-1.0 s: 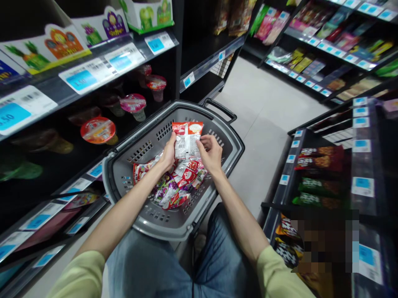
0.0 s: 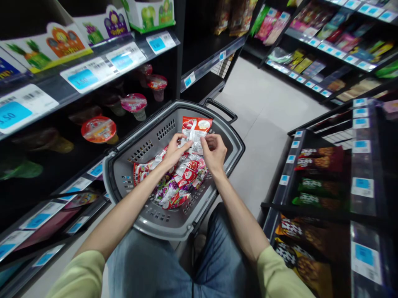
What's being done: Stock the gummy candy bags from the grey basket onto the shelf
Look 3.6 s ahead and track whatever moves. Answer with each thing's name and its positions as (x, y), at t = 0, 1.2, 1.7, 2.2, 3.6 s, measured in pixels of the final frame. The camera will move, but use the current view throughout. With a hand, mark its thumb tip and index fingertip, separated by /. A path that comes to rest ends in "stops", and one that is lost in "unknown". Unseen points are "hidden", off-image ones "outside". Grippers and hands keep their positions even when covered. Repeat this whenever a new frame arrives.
red and white gummy candy bag: (196, 135) (186, 130) (197, 134) (200, 137) outside
left hand: (192, 141)/(187, 139) (174, 131)/(190, 134) unknown
right hand: (203, 138)/(206, 138) (199, 143)/(197, 148) (183, 157)/(193, 148) (186, 152)/(196, 143) (175, 171)/(175, 164)

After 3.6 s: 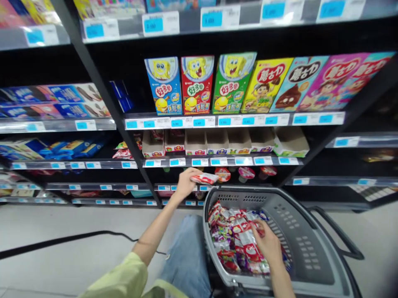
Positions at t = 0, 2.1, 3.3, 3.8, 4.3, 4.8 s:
red and white gummy candy bag: hidden hidden (252, 225) (253, 229) (254, 227) (261, 223)
left hand: (195, 179)/(204, 175) (161, 133)/(160, 129) (239, 220)/(242, 214) (244, 225)/(249, 219) (239, 223)/(244, 220) (249, 210)/(256, 208)
right hand: (252, 225)/(253, 222) (253, 226)/(254, 226) (264, 227)/(261, 224) (263, 227)/(260, 224) (264, 227)/(261, 225) (260, 227)/(275, 220)

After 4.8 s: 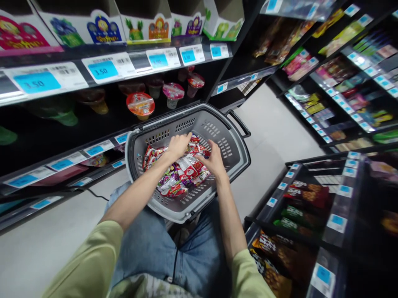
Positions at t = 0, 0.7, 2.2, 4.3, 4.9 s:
red and white gummy candy bag: (197, 149) (211, 140) (207, 147) outside outside
left hand: (184, 143)/(190, 138) (204, 142)/(200, 127) (196, 151)/(196, 145) unknown
right hand: (197, 154)/(207, 140) (211, 143)/(214, 143) (193, 162)/(196, 153) unknown

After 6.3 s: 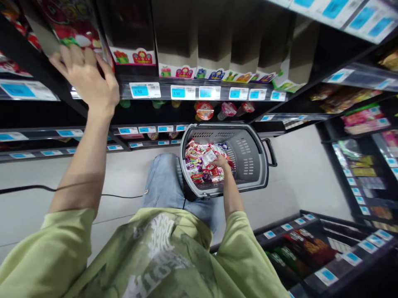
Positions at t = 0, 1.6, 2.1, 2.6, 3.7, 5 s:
left hand: (99, 59)/(101, 60) (101, 65)/(105, 69) (98, 65)/(106, 73) (100, 65)/(105, 71) (100, 63)/(99, 62) (100, 61)/(101, 62)
right hand: (213, 155)/(214, 158) (210, 156)/(212, 157) (210, 155)/(211, 153) (217, 147)/(218, 149) (183, 149)/(184, 147) (191, 150)/(188, 150)

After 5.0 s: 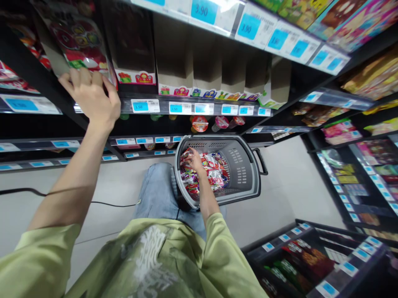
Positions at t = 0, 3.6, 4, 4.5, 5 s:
red and white gummy candy bag: (186, 159) (82, 65) (80, 67) (72, 65) (58, 31)
left hand: (106, 82)/(107, 82) (104, 85)/(108, 90) (106, 90)/(110, 93) (109, 94)/(110, 97) (108, 87)/(105, 83)
right hand: (187, 161)/(185, 160) (81, 69)/(60, 59) (80, 59)/(54, 41) (59, 49)/(51, 49) (56, 56)/(64, 51)

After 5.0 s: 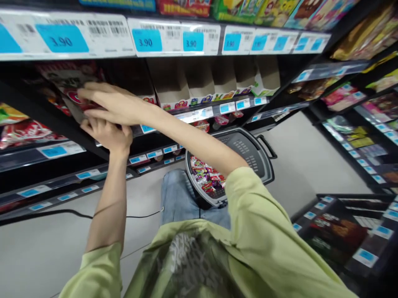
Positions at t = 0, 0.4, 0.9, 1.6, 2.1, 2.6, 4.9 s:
red and white gummy candy bag: (70, 83) (86, 90) stops
right hand: (82, 109)/(84, 101) (204, 134)/(203, 134) (203, 157)/(205, 156) (227, 151)/(228, 151) (235, 150)/(233, 152) (211, 155)/(212, 152) (213, 153)/(214, 153)

